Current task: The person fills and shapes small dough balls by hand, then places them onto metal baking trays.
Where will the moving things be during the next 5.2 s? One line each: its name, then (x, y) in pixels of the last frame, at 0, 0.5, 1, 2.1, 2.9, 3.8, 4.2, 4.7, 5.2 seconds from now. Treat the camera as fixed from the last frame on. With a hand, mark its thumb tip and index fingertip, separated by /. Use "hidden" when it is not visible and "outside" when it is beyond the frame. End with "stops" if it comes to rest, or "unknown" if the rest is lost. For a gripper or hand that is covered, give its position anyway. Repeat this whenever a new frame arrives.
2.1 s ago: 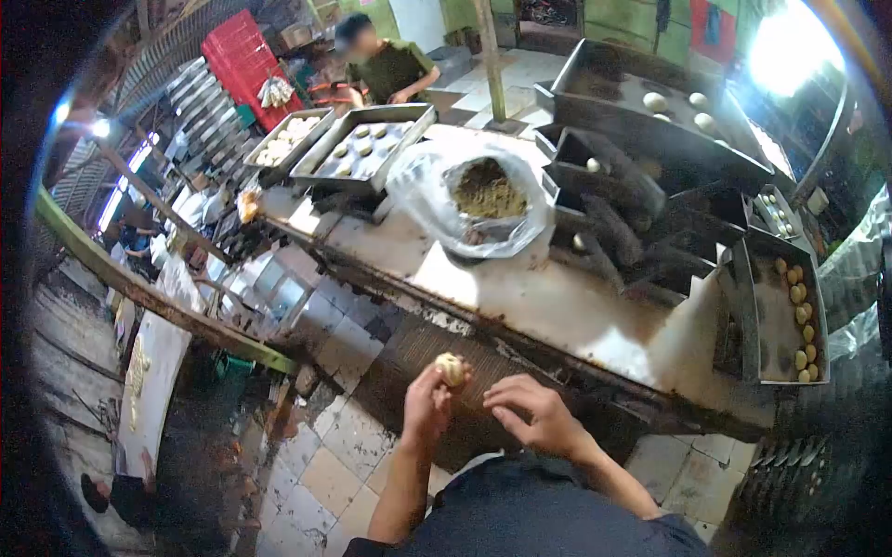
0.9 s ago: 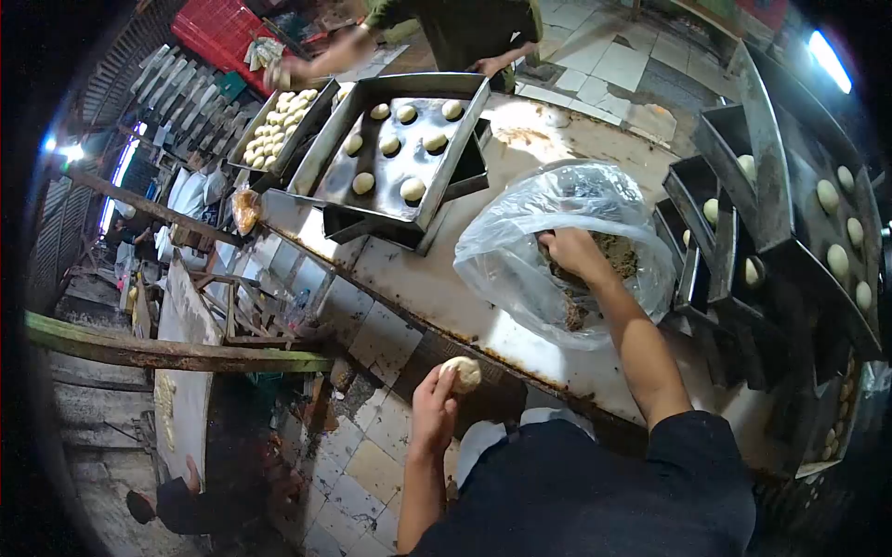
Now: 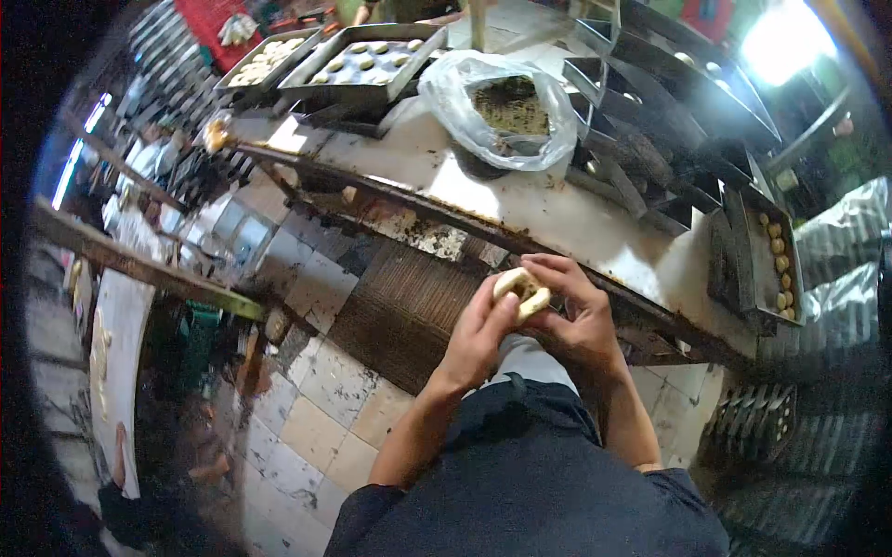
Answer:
pale dough ball: (521, 292) (639, 336) (743, 379) hidden (643, 51) stops
pale dough ball: (781, 300) (781, 300) (781, 300) (781, 300) (781, 300) (790, 273) (581, 291) (483, 219) (382, 156)
left hand: (516, 297)/(521, 275) (676, 346)/(665, 330) (762, 388)/(766, 372) (651, 182)/(651, 153) (693, 218)/(688, 223) (794, 271)/(790, 276) (582, 284)/(583, 286) (517, 228)/(521, 227) (368, 148)/(380, 148)
right hand: (530, 317)/(528, 262) (672, 372)/(684, 351) (759, 388)/(763, 384) (658, 193)/(631, 182) (779, 208)/(777, 212) (770, 302)/(771, 306) (774, 298)/(777, 295) (512, 209)/(510, 197) (474, 99)/(475, 101)

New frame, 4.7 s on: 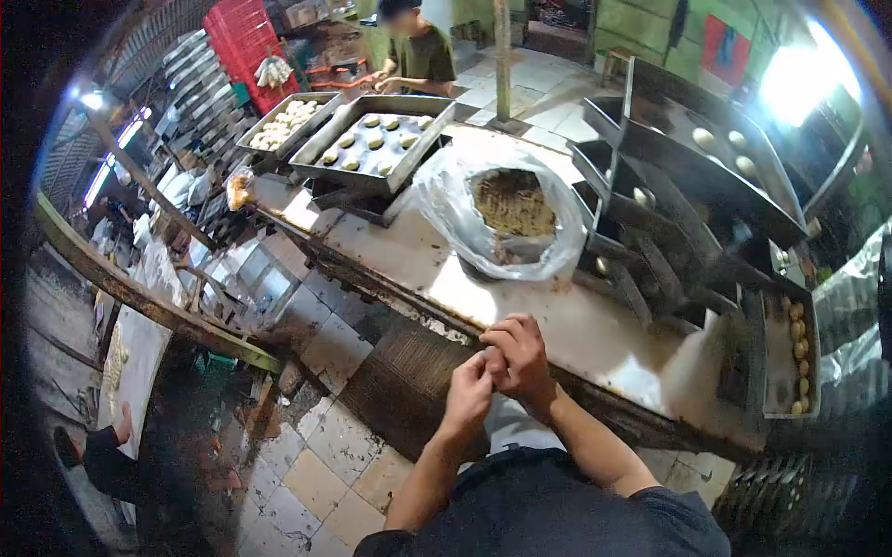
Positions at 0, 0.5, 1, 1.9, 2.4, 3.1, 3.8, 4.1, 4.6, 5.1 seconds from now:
pale dough ball: (466, 349) (371, 270) (469, 236) (561, 491) (744, 482) (675, 507) (707, 435) (716, 403) (758, 294) (692, 113)
left hand: (497, 363)/(504, 359) (354, 266)/(368, 263) (465, 225)/(472, 230) (556, 480)/(567, 464) (751, 480)/(750, 471) (690, 502)/(681, 500) (670, 437)/(680, 423) (719, 394)/(732, 370) (657, 315)/(654, 332) (595, 289)/(602, 302)
right hand: (488, 351)/(488, 337) (478, 192)/(480, 193) (500, 208)/(498, 205) (574, 517)/(578, 505) (746, 495)/(753, 484) (682, 507)/(686, 498) (666, 437)/(647, 427) (728, 390)/(712, 382) (771, 293)/(748, 278) (692, 121)/(693, 118)

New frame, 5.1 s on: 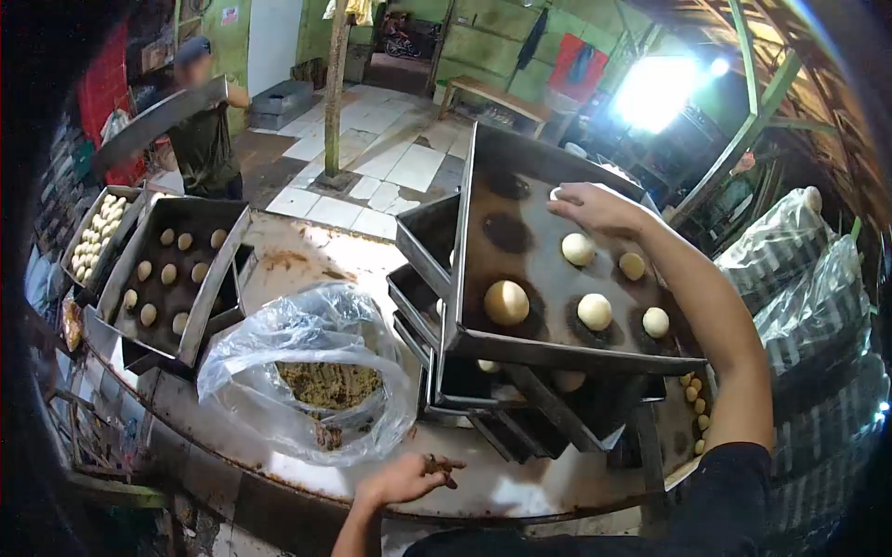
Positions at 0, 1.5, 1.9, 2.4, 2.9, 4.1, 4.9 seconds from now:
pale dough ball: hidden (658, 452) outside outside (229, 491) (344, 474) outside
left hand: (443, 478)/(455, 480) (666, 462)/(664, 440) outside outside (220, 489)/(228, 474) (318, 473)/(349, 470) outside
right hand: (560, 216)/(559, 204) (694, 461)/(699, 455) outside outside/(391, 523) (289, 372)/(292, 368) (351, 502)/(347, 493) outside

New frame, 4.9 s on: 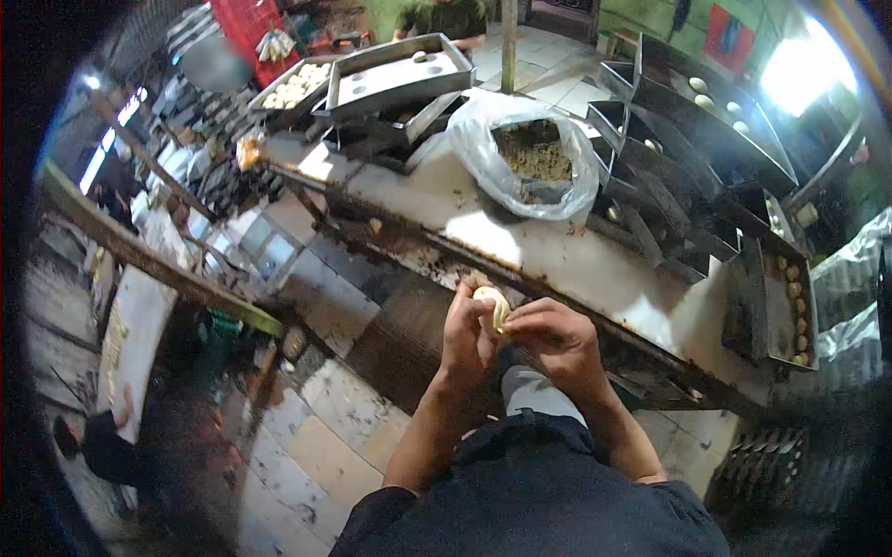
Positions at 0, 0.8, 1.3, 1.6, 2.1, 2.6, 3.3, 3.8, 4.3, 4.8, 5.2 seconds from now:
pale dough ball: (492, 308) (661, 354) (721, 370) (726, 239) (669, 49) (665, 81) stops
pale dough ball: (797, 359) (797, 359) (797, 359) (797, 359) (797, 359) (797, 359) (806, 350) (569, 369) (520, 256) (427, 232) (457, 218)
left hand: (485, 300)/(490, 283) (735, 390)/(733, 380) (753, 353)/(741, 364) (731, 260)/(734, 247) (720, 200)/(724, 192) (777, 312)/(776, 311) (806, 352)/(802, 349) (580, 367)/(571, 361) (526, 254)/(533, 257) (419, 226)/(425, 231) (453, 216)/(460, 221)
right hand: (519, 338)/(513, 319) (735, 396)/(739, 390) (742, 363)/(748, 351) (720, 265)/(700, 256) (677, 51)/(675, 43) (809, 287)/(807, 276) (780, 352)/(780, 354) (781, 330)/(770, 334) (529, 248)/(529, 246) (508, 140)/(507, 137) (517, 157)/(513, 155)

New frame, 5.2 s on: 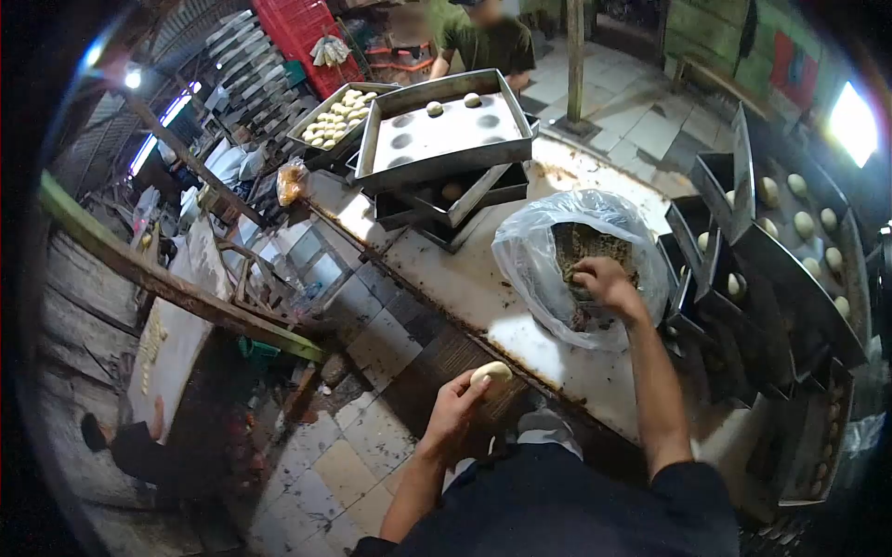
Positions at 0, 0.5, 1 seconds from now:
pale dough ball: (491, 375) (466, 478) (564, 548)
left hand: (486, 377)/(495, 372) (453, 469)/(475, 460) outside/(564, 539)
right hand: (576, 278)/(572, 271) (475, 513)/(471, 491) (574, 542)/(576, 525)

